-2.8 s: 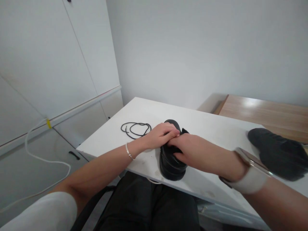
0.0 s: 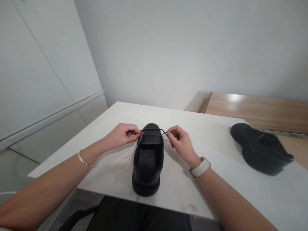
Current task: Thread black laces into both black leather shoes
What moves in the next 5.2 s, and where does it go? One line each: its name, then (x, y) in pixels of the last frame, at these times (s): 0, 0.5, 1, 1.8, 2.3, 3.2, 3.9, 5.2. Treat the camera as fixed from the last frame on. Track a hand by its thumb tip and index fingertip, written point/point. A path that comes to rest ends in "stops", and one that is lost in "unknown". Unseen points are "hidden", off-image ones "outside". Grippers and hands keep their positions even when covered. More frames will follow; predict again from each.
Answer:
black shoelace: (152, 130) (152, 131) (153, 131) (147, 132) (146, 132) (143, 135) (141, 136) hidden
left hand: (141, 136)/(139, 137) (142, 134)/(142, 134) (143, 134)/(147, 132) (142, 133)/(142, 138) (155, 123)/(152, 125) (151, 119)/(147, 119) (147, 134)/(141, 135) (167, 139)/(164, 134)
right hand: (166, 132)/(168, 134) (165, 138)/(166, 138) (162, 136)/(162, 136) (157, 133)/(154, 136) (155, 122)/(154, 122) (150, 124)/(152, 122) (146, 126)/(146, 125) unknown

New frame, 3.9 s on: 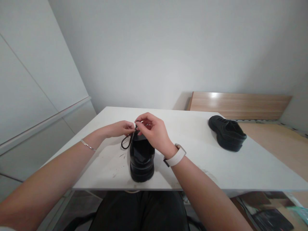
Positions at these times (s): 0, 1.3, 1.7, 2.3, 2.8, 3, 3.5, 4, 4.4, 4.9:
black shoelace: (133, 133) hidden hidden (141, 109) (141, 132) (142, 134) stops
left hand: (138, 131)/(133, 133) (155, 133)/(153, 130) (156, 132)/(151, 120) (154, 68)/(144, 53) (90, 63)/(89, 67) (73, 90)/(75, 96) (84, 114)/(88, 116) (131, 135)/(132, 137) (136, 136)/(136, 138) (135, 136)/(138, 137)

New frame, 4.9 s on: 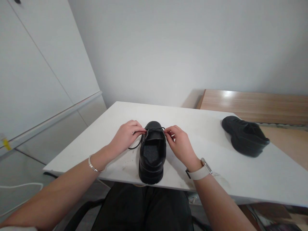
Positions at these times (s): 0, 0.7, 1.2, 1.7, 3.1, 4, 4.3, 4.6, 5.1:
black shoelace: (154, 130) (153, 130) (153, 131) (151, 131) (153, 131) (156, 106) (155, 109) (155, 113) (154, 131)
left hand: (145, 132)/(147, 133) (146, 131)/(147, 132) (145, 132)/(148, 133) (145, 132)/(148, 131) (143, 133)/(145, 139) (155, 52)/(146, 52) (165, 64)/(155, 71) (161, 80)/(158, 74) (106, 109)/(104, 109)
right hand: (167, 134)/(164, 135) (167, 134)/(163, 134) (167, 134)/(162, 133) (161, 135)/(159, 130) (163, 132)/(160, 134) (172, 56)/(172, 59) (157, 67)/(157, 69) (156, 75)/(159, 83) (209, 121)/(211, 126)

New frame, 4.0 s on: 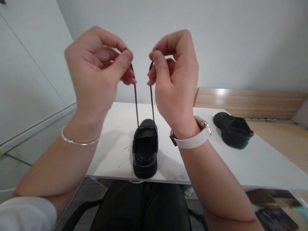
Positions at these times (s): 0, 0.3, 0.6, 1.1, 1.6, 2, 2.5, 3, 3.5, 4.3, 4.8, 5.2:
black shoelace: (144, 103) (144, 106) (144, 110) (147, 128) (148, 128) (148, 128) (148, 129) (148, 130) (147, 122) (145, 119) (148, 131) (147, 131)
left hand: (140, 54)/(132, 54) (150, 65)/(142, 71) (148, 79)/(146, 74) (100, 109)/(98, 109) (133, 131)/(135, 132) (139, 132)/(142, 134) (141, 132)/(145, 130) (140, 133)/(143, 135) (127, 89)/(124, 89) (147, 102)/(147, 97) (119, 113)/(120, 112) (135, 129)/(135, 131)
right hand: (156, 58)/(155, 60) (144, 68)/(144, 69) (142, 74)/(147, 82) (197, 117)/(200, 121) (165, 133)/(164, 134) (160, 132)/(158, 133) (158, 132)/(154, 131) (157, 131)/(154, 135) (167, 90)/(164, 87) (146, 104)/(147, 102) (176, 117)/(179, 118) (162, 136)/(161, 137)

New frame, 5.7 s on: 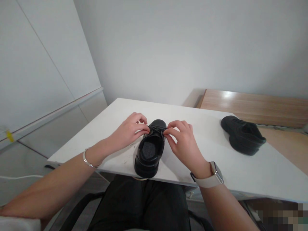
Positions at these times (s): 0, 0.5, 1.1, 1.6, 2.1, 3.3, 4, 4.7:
black leather shoe: (150, 150) (150, 150) (157, 148) stops
black shoelace: (156, 130) (156, 130) (158, 127) (159, 124) (161, 125) (160, 127) (162, 128) (164, 127)
left hand: (150, 131)/(149, 134) (149, 133)/(152, 133) (152, 133)/(152, 136) (163, 116)/(161, 118) (164, 126)/(163, 130) (156, 123)/(154, 123) (161, 128)/(160, 130) (165, 130)/(162, 132)
right hand: (167, 134)/(163, 136) (163, 139)/(157, 135) (168, 133)/(164, 136) (163, 115)/(160, 116) (164, 114)/(158, 116) (172, 121)/(170, 125) (168, 125)/(168, 123) (161, 130)/(162, 122)

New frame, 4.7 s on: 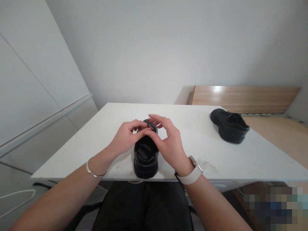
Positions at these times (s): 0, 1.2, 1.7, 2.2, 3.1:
black leather shoe: (146, 150) (146, 150) (146, 150) (146, 147) (204, 121)
black shoelace: (151, 126) (151, 127) (150, 130) (146, 132) (202, 112)
left hand: (152, 129)/(151, 131) (148, 129)/(150, 132) (144, 132)/(151, 133) (135, 137)/(136, 128) (136, 161)/(138, 153)
right hand: (148, 130)/(147, 121) (150, 127)/(147, 130) (153, 131)/(151, 131) (138, 154)/(146, 148) (207, 127)/(207, 127)

